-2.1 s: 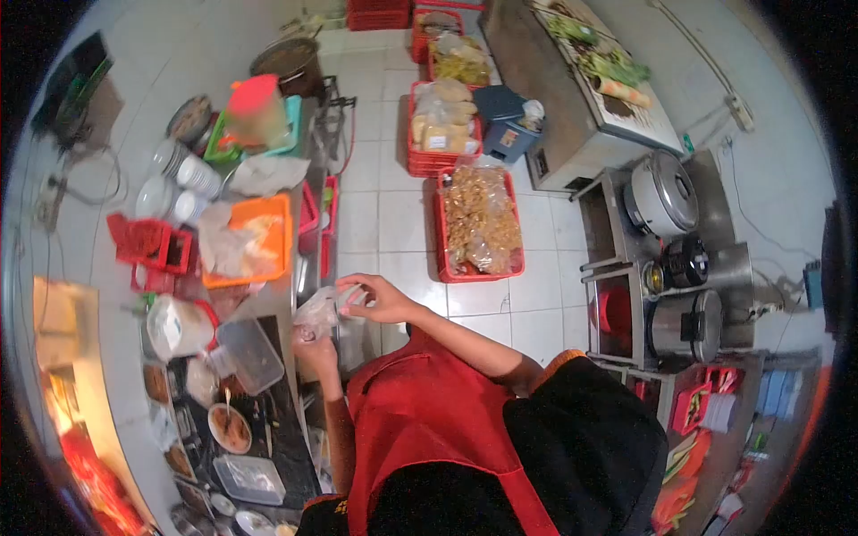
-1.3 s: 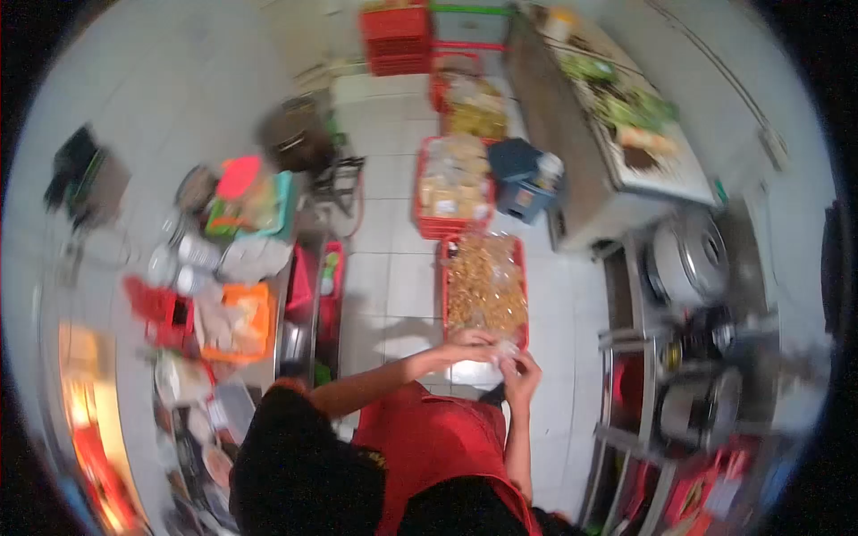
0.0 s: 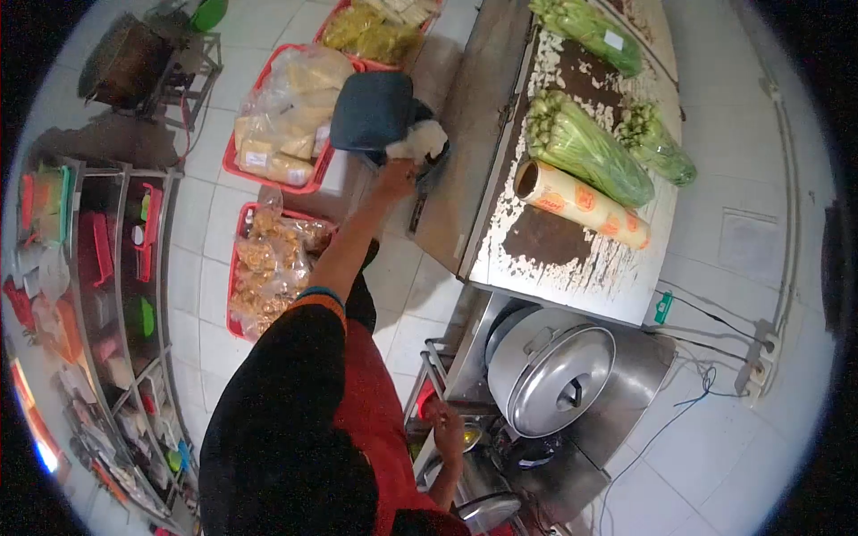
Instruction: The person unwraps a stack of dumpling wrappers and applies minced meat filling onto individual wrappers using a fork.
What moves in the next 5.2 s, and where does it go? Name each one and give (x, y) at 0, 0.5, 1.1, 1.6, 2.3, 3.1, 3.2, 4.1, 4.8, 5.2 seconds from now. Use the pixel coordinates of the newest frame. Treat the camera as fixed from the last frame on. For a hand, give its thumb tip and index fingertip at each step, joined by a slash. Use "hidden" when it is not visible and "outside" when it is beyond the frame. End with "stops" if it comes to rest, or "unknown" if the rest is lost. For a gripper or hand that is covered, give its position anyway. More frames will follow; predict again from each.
clear plastic packaging bag: (66, 382) (66, 382) (66, 382) (66, 382) (66, 382) (66, 384) (66, 385) (64, 449) (78, 454) (73, 438)
white wrapping paper: hidden hidden hidden hidden (66, 410) (64, 390) (63, 391) (64, 456) (77, 460) (71, 442)
left hand: (411, 179)/(413, 167) (340, 282)/(334, 281) (306, 476)/(306, 475) (272, 484)/(274, 481) (211, 471)/(215, 469) (116, 459)/(117, 457) (104, 455)/(105, 453) (69, 447)/(65, 433) (80, 447)/(77, 438) (72, 439)/(72, 430)
right hand: (428, 412)/(431, 405) (443, 397)/(446, 387) (347, 438)/(346, 423) (248, 470)/(243, 461) (145, 420)/(145, 411) (63, 380)/(63, 373) (63, 380)/(62, 374) unknown

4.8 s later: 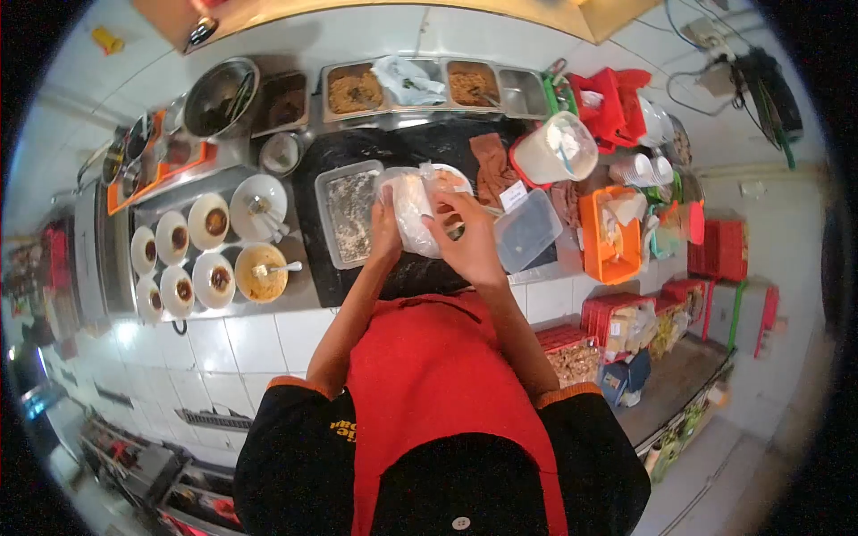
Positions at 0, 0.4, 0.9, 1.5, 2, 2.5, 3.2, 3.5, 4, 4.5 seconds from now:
clear plastic packaging bag: (410, 208) (473, 215) (545, 210) (608, 211) (618, 250) stops
white wrapping paper: (413, 209) (486, 220) (649, 262) (651, 306) (652, 263) (537, 219) (457, 231) (439, 229) (418, 226) (425, 218)
left hand: (392, 191)/(406, 181) (448, 191)/(455, 190) (532, 185)/(526, 182) (615, 255)/(621, 249) (605, 243)/(604, 234) (515, 209)/(522, 199) (439, 210)/(443, 202) (446, 225)/(441, 204) (430, 229)/(424, 207) (408, 200)/(423, 194)
right hand: (435, 222)/(438, 199) (496, 236)/(499, 223) (638, 266)/(632, 266) (641, 311)/(638, 312) (639, 269)/(637, 265) (567, 258)/(568, 245) (471, 233)/(474, 212) (461, 230)/(458, 214) (445, 226)/(440, 209) (458, 182)/(459, 174)

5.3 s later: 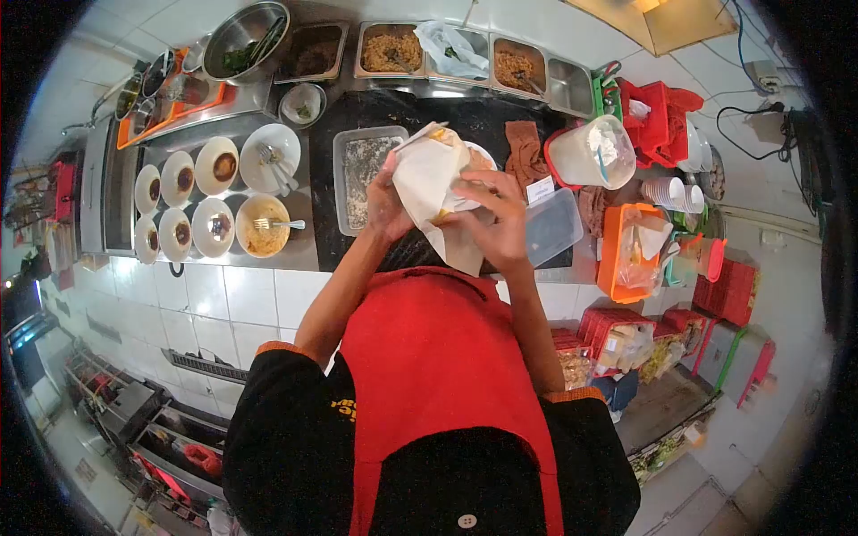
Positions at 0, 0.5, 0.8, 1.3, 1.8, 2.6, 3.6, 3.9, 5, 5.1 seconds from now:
white wrapping paper: (434, 188) (437, 190) (438, 194) (450, 188) (462, 188) (443, 177) (573, 154) (554, 158) (510, 129) (510, 129)
stack of yellow dumpling wrappers: (440, 181) (459, 186) (473, 192) (495, 190) (491, 184) (476, 169) (599, 150) (624, 161) (510, 189) (507, 198)
left hand: (390, 152)/(433, 144) (392, 152)/(442, 149) (404, 154)/(453, 154) (433, 159)/(473, 159) (431, 153)/(467, 145) (425, 147)/(462, 140) (534, 142)/(539, 142) (524, 135)/(526, 137) (504, 184)/(515, 166) (502, 195)/(513, 173)
right hand: (458, 211)/(461, 192) (488, 201)/(498, 184) (481, 207)/(499, 185) (491, 218)/(511, 186) (508, 218)/(538, 192) (490, 191)/(502, 173) (598, 170)/(628, 167) (631, 179)/(661, 185) (546, 190)/(562, 162) (531, 207)/(543, 183)

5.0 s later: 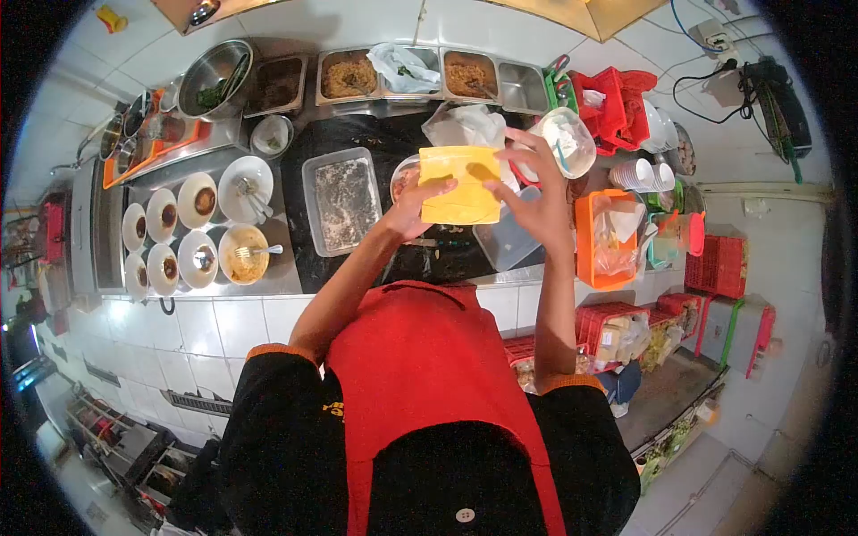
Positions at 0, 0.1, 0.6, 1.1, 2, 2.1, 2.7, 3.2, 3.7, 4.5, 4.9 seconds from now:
stack of yellow dumpling wrappers: (460, 185) (457, 193) (461, 211) (467, 216) (432, 199) (428, 197) (415, 201) (360, 196) (360, 203) (367, 222) (374, 216)
torn yellow wrapper scrap: hidden hidden hidden (515, 182) (650, 250) (640, 246) hidden hidden hidden hidden hidden
left hand: (453, 182)/(465, 165) (452, 192)/(463, 171) (462, 220)/(469, 193) (463, 224)/(472, 201) (415, 186)/(430, 184) (412, 185)/(425, 182) (416, 203)/(416, 178) (358, 196)/(359, 177) (362, 193)/(357, 192) (355, 232)/(367, 192) (355, 208)/(378, 194)
right hand: (492, 180)/(503, 150) (480, 198)/(487, 172) (493, 191)/(496, 179) (534, 178)/(527, 179) (657, 249)/(659, 246) (669, 244)/(673, 239) (423, 208)/(431, 189) (444, 213)/(447, 198) (420, 233)/(423, 229) (376, 232)/(383, 196) (398, 194)/(390, 172)

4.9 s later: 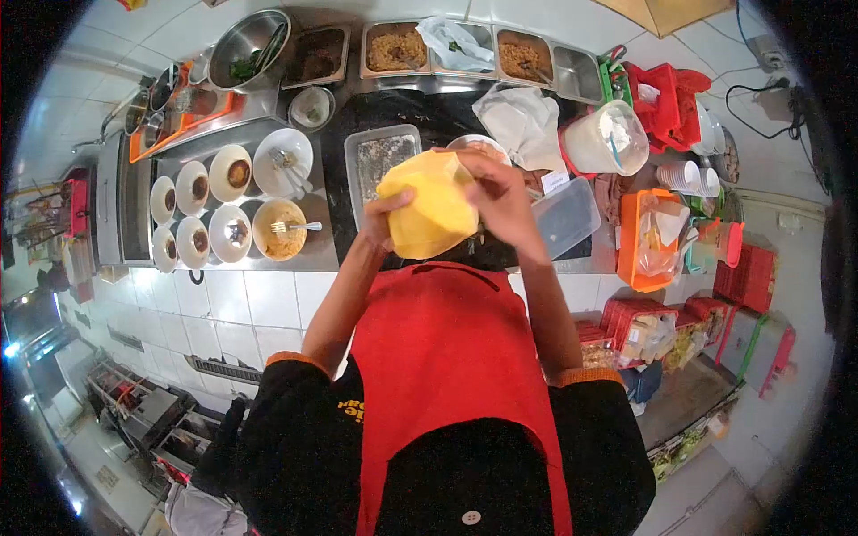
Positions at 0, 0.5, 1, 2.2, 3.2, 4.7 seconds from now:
stack of yellow dumpling wrappers: (428, 204) (377, 208) (395, 234) (394, 219) (408, 201) (408, 188)
metal fork: (509, 182) (496, 176) (494, 196) (495, 189) (485, 174) (449, 167)
left hand: (406, 193)/(429, 178) (350, 203)/(367, 189) (375, 224)/(390, 213) (376, 209)/(390, 200) (390, 185)/(407, 175) (386, 177)/(405, 162)
right hand: (459, 185)/(450, 160) (511, 183)/(512, 179) (505, 203)/(505, 199) (515, 195)/(510, 187) (503, 196)/(491, 185) (496, 191)/(467, 177)

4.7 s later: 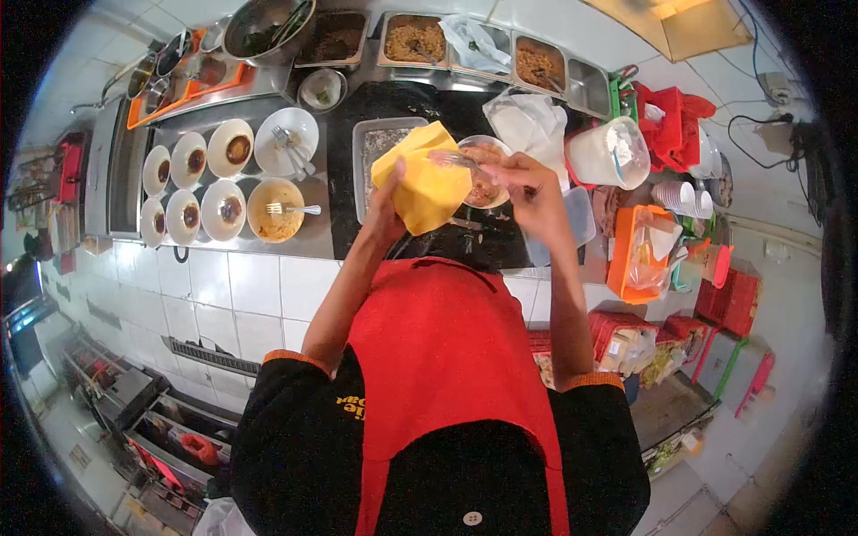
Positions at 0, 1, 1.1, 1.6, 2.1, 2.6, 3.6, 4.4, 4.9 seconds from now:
stack of yellow dumpling wrappers: (422, 177) (429, 177) (430, 178) (433, 182) (437, 189) (435, 180) (377, 177) (388, 186) (393, 186)
metal fork: (464, 161) (437, 168) (443, 161) (461, 172) (465, 156) (460, 169) (502, 197) (492, 204) (501, 200)
left hand: (402, 163)/(420, 151) (430, 170)/(426, 152) (431, 168)/(431, 152) (436, 174)/(439, 157) (431, 174)/(442, 162) (430, 166)/(432, 154) (340, 173)/(362, 157) (356, 177)/(374, 162) (363, 177)/(385, 163)
right hand: (511, 189)/(485, 172) (462, 176)/(468, 166) (466, 171)/(469, 160) (465, 188)/(476, 168) (475, 178)/(480, 166) (465, 183)/(469, 176) (514, 205)/(509, 200) (506, 213)/(499, 208) (520, 209)/(512, 201)

